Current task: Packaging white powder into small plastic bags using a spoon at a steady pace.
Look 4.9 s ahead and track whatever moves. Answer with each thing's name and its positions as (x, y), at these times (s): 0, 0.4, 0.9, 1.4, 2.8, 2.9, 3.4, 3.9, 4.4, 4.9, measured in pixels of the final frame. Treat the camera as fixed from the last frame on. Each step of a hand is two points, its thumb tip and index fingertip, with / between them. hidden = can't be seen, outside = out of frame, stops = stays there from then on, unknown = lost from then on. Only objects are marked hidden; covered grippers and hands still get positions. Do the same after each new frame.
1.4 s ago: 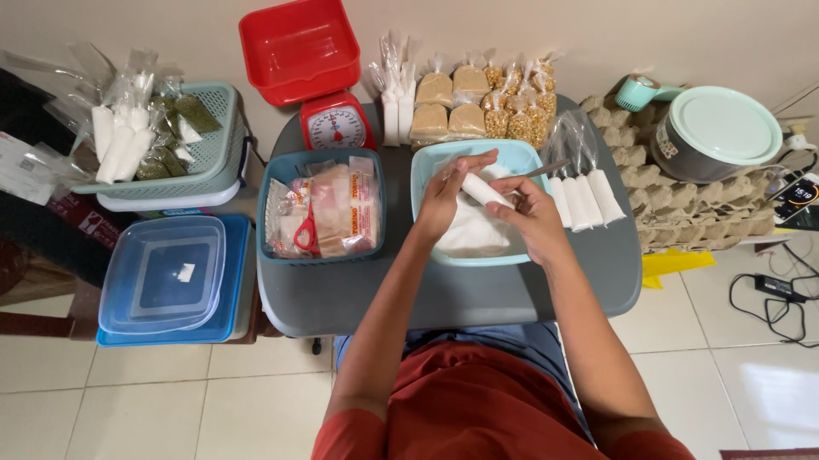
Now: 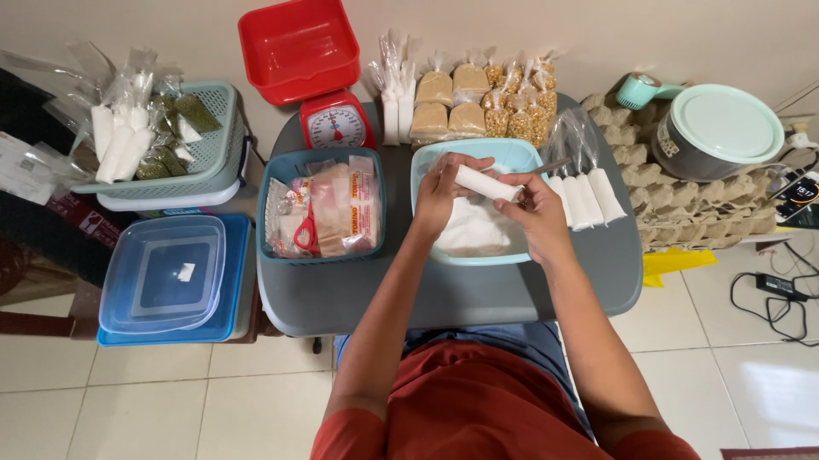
left hand: (454, 152)/(483, 158) (453, 151)/(482, 163) (447, 154)/(473, 139) (448, 151)/(476, 156) (444, 151)/(475, 146) (444, 152)/(473, 142) (466, 153)/(489, 149) (507, 198)/(501, 202) (498, 188)/(496, 184) (493, 186)/(497, 184)
right hand: (495, 205)/(505, 181) (517, 178)/(494, 181) (494, 204)/(500, 181) (522, 176)/(501, 178) (501, 190)/(496, 181) (493, 196)/(494, 179) (482, 211)/(502, 190) (489, 207)/(501, 163) (526, 170)/(523, 167) (553, 155)/(560, 146)

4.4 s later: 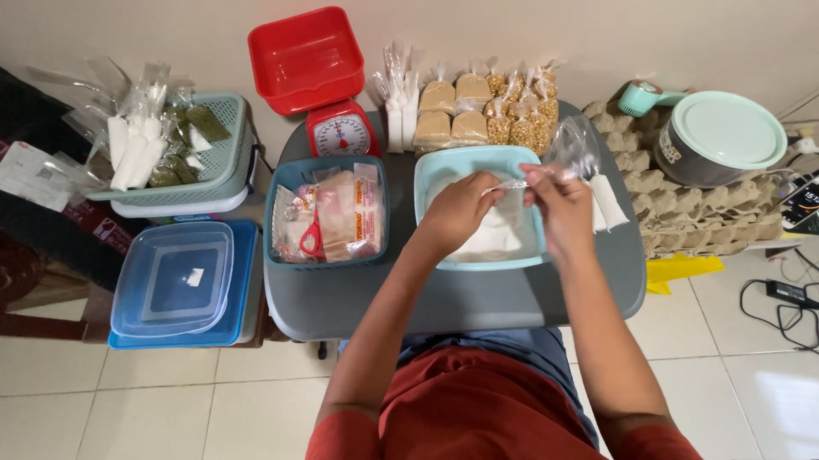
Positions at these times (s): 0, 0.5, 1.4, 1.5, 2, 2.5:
small plastic bag of white powder: (493, 197) (483, 196) (503, 236) (503, 239) (539, 206) (482, 202)
left hand: (500, 194)/(498, 190) (494, 192)/(498, 190) (470, 165)/(473, 175) (468, 166)/(473, 170) (509, 195)/(512, 202) (482, 178)/(474, 185)
right hand: (528, 175)/(524, 173) (553, 160)/(560, 152) (475, 226)/(473, 223) (470, 228)/(469, 224) (503, 207)/(500, 205) (509, 176)/(512, 168)

